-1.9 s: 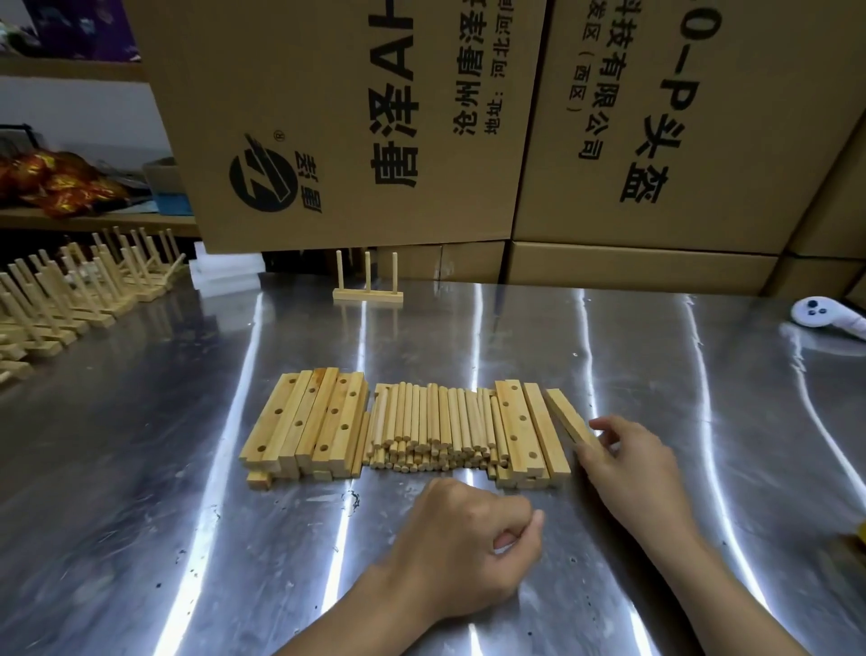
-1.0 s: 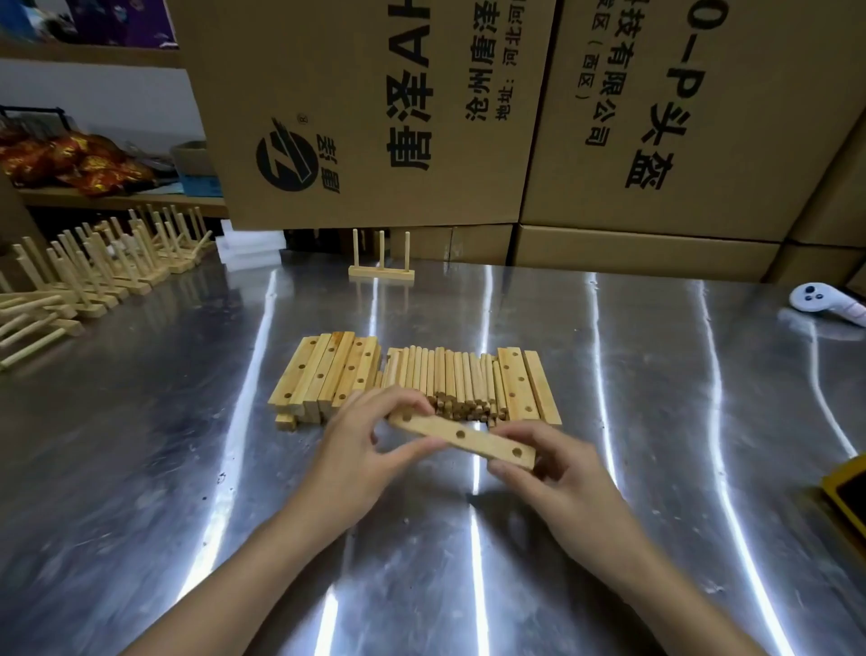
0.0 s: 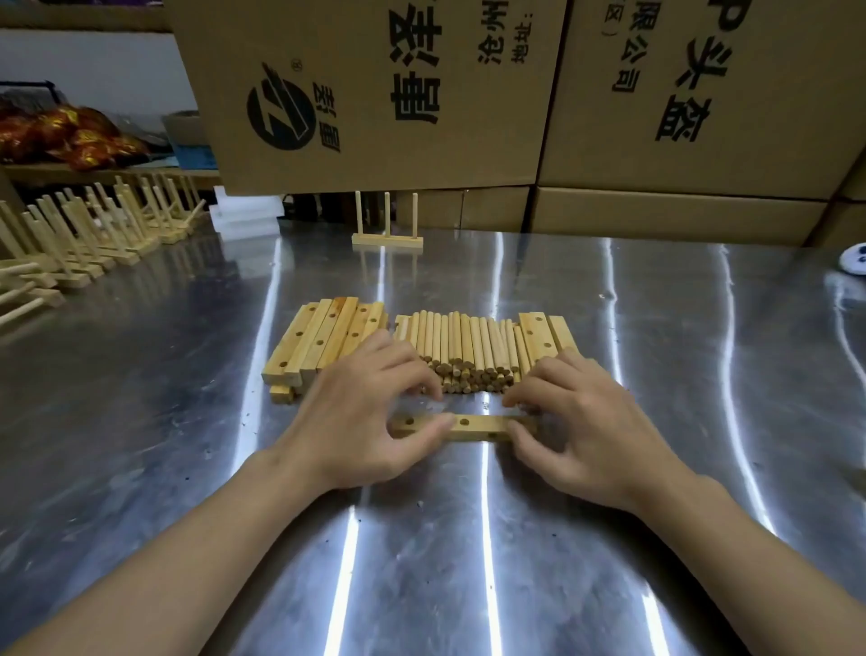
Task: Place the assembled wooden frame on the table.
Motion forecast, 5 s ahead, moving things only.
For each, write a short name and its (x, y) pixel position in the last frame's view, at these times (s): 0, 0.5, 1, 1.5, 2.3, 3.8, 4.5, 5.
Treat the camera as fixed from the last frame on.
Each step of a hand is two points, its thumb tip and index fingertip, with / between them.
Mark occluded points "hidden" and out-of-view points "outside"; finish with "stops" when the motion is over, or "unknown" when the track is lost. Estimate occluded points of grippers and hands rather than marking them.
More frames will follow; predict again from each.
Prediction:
wooden board with holes: (464, 427) (464, 425) (464, 425) (464, 425) (464, 425) (449, 409) (410, 419) (412, 423)
round wooden stick: hidden hidden hidden hidden (494, 357) (497, 353) (495, 373) (502, 382)
left hand: (449, 407)/(428, 401) (341, 314)/(316, 378) (367, 330)/(334, 391) (382, 338)/(339, 393) (440, 376)/(426, 364) (426, 350)/(444, 340) (427, 361)/(443, 350) (432, 364)/(446, 356)
right hand: (512, 418)/(512, 410) (558, 361)/(556, 354) (518, 390)/(519, 354) (518, 391)/(518, 371) (552, 349)/(539, 331) (540, 373)/(535, 351) (520, 386)/(519, 370) (509, 392)/(511, 391)

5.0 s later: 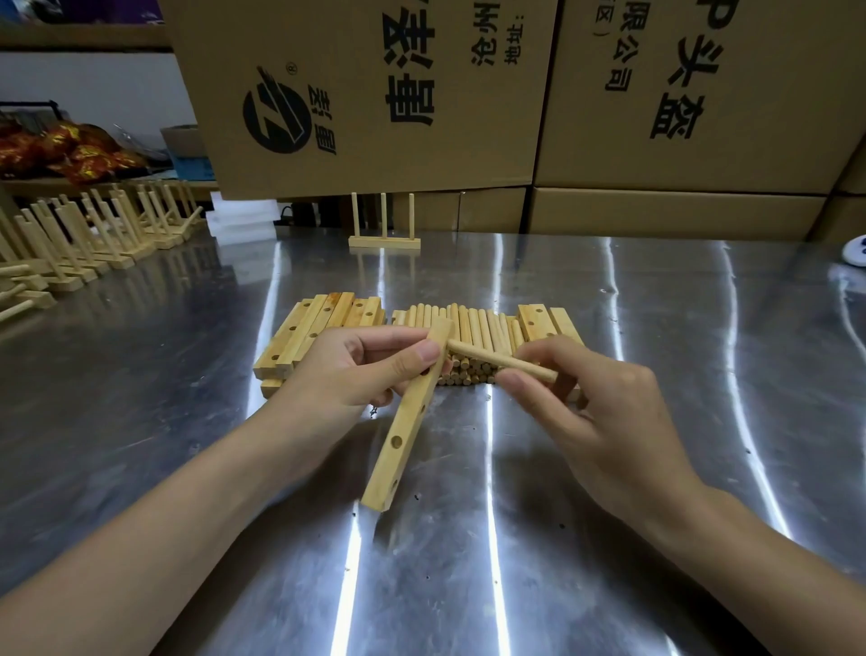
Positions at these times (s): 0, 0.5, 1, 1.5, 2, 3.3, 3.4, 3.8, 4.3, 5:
wooden board with holes: (409, 413) (422, 428) (428, 440) (404, 348) (413, 356) (443, 393) (443, 399) stops
round wooden stick: (502, 361) (506, 374) (515, 379) (371, 251) (382, 256) (456, 289) (467, 299) (475, 313) (476, 315) (490, 315)
round wooden stick: hidden hidden hidden hidden (528, 336) (497, 352) (496, 358) (499, 370) (497, 379) (502, 382)
left hand: (427, 345)/(443, 340) (447, 358)/(453, 349) (443, 366)/(455, 369) (369, 308)/(393, 304) (379, 309)/(405, 305) (417, 332)/(442, 342) (419, 336)/(438, 340) (423, 342)/(432, 339) (424, 343)/(427, 337) (434, 355)/(434, 336)
right hand: (509, 368)/(511, 373) (513, 362)/(519, 395) (512, 380)/(509, 386) (530, 400)/(527, 374) (587, 312)/(572, 299) (557, 336)/(545, 318) (554, 335)/(541, 324) (556, 346)/(543, 340) (532, 375)/(521, 383) (522, 368)/(533, 395)

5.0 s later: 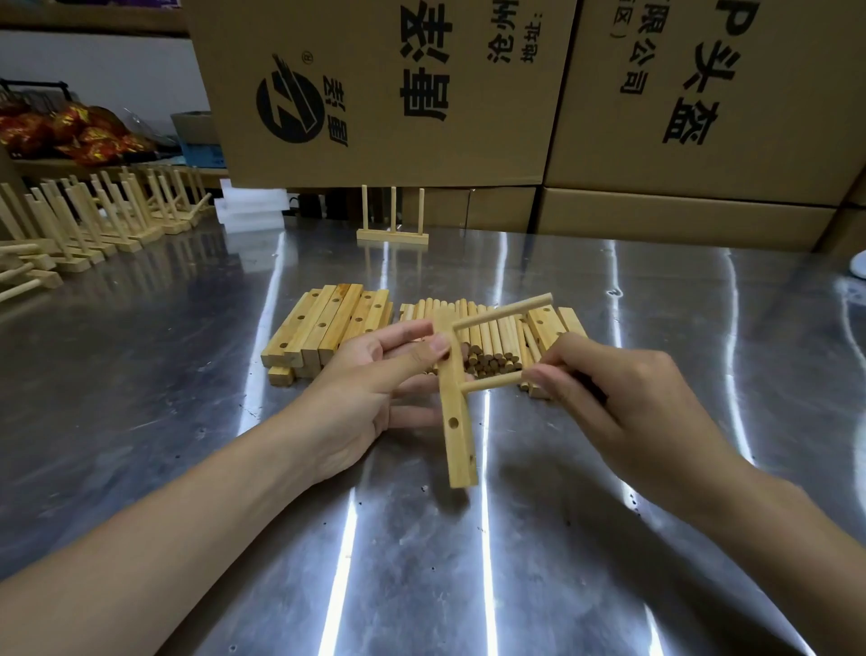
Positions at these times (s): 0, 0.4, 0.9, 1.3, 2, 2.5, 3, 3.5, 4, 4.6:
wooden board with holes: (453, 396) (458, 386) (457, 383) (459, 380) (462, 376) (461, 368) (429, 346) (428, 346) (434, 346) (444, 338)
round wooden stick: (502, 311) (509, 308) (513, 310) (516, 311) (523, 308) (514, 295) (451, 263) (450, 265) (465, 269) (453, 245)
round wooden stick: (514, 377) (514, 372) (517, 372) (520, 375) (522, 375) (520, 362) (477, 312) (475, 309) (485, 316) (481, 295)
left hand: (445, 348)/(444, 331) (453, 380)/(457, 357) (455, 380)/(456, 354) (457, 377)/(455, 350) (457, 375)/(459, 339) (461, 365)/(458, 337) (421, 341)/(429, 324) (421, 335)/(434, 320) (430, 332)/(439, 323) (436, 330)/(438, 308)
right hand: (535, 365)/(544, 392) (545, 353)/(551, 385) (544, 354)/(572, 407) (546, 346)/(562, 412) (546, 344)/(575, 409) (552, 330)/(528, 384) (560, 346)/(557, 352) (509, 395)/(503, 337) (513, 386)/(506, 358) (581, 321)/(565, 312)

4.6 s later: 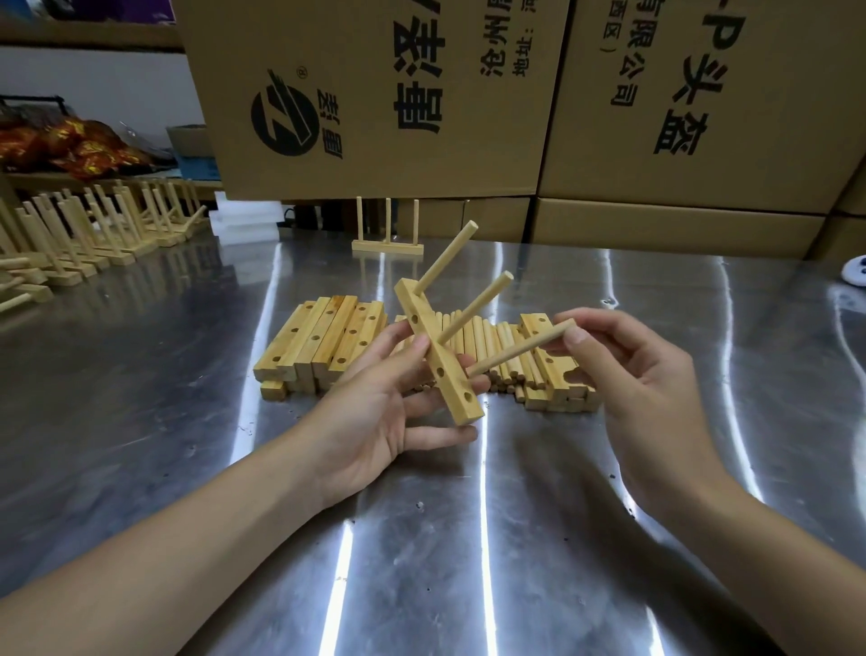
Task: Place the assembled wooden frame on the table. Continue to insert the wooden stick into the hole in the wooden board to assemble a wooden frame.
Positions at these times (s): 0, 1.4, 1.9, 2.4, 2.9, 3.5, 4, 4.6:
wooden board with holes: (438, 350) (451, 348) (446, 346) (443, 342) (453, 362) (507, 272) hidden hidden
round wooden stick: (447, 257) (490, 267) (481, 267) (462, 256) (395, 288) (469, 243) hidden hidden
round wooden stick: (475, 307) (509, 330) (500, 323) (487, 303) (465, 303) (502, 240) hidden hidden
round wooden stick: (521, 348) (527, 405) (522, 388) (518, 363) (539, 322) (540, 235) hidden hidden
left hand: (430, 343)/(432, 320) (460, 390)/(436, 312) (455, 383)/(435, 315) (448, 366)/(448, 331) (470, 384)/(475, 360) (487, 422)/(489, 419) unknown
right hand: (576, 333)/(559, 323) (506, 411)/(516, 406) (515, 397)/(527, 382) (540, 367)/(540, 367) (514, 391)/(517, 371) (537, 270)/(542, 263) unknown

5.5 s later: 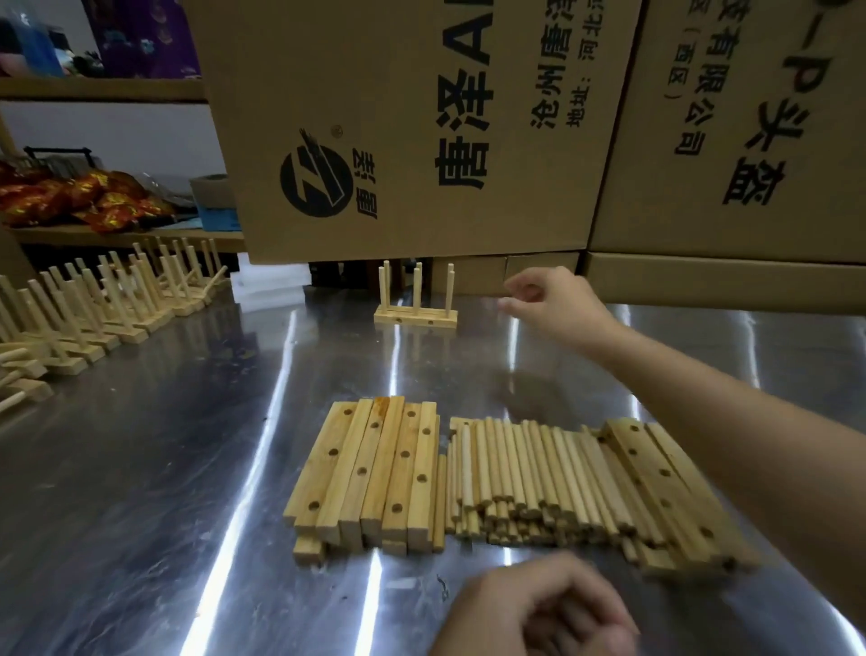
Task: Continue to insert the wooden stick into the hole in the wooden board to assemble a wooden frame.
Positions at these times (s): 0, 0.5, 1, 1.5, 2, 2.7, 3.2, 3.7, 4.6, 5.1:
wooden board with holes: hidden (703, 486) (703, 486) (703, 486) (703, 486) (703, 486) (758, 464) (625, 528) outside outside

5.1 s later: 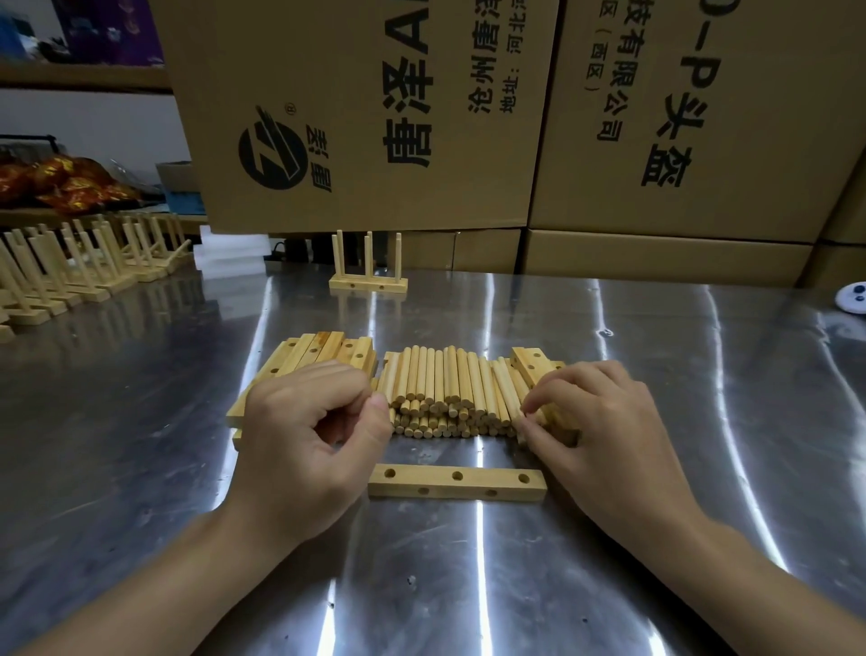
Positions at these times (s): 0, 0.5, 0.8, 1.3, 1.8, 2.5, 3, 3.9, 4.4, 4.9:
wooden board with holes: (457, 483) (457, 483) (457, 483) (457, 483) (457, 483) (457, 483) (431, 436) (402, 487) (402, 494) (418, 509)
round wooden stick: hidden hidden hidden (518, 355) (485, 383) (498, 386) (543, 340) (492, 402) (494, 405) (520, 433)
left hand: (378, 385)/(348, 440) (380, 382)/(357, 439) (383, 383)/(360, 440) (413, 390)/(400, 421) (429, 405)/(426, 372) (435, 428)/(440, 404) (410, 382)/(418, 386) (425, 398)/(444, 405) (431, 405)/(444, 405) (446, 422)/(456, 420)
right hand: (519, 428)/(526, 420) (514, 427)/(517, 418) (513, 428)/(511, 408) (579, 365)/(578, 357) (555, 390)/(556, 369) (535, 401)/(528, 381) (585, 372)/(578, 351) (543, 413)/(542, 396) (534, 405)/(535, 414) (504, 431)/(510, 426)

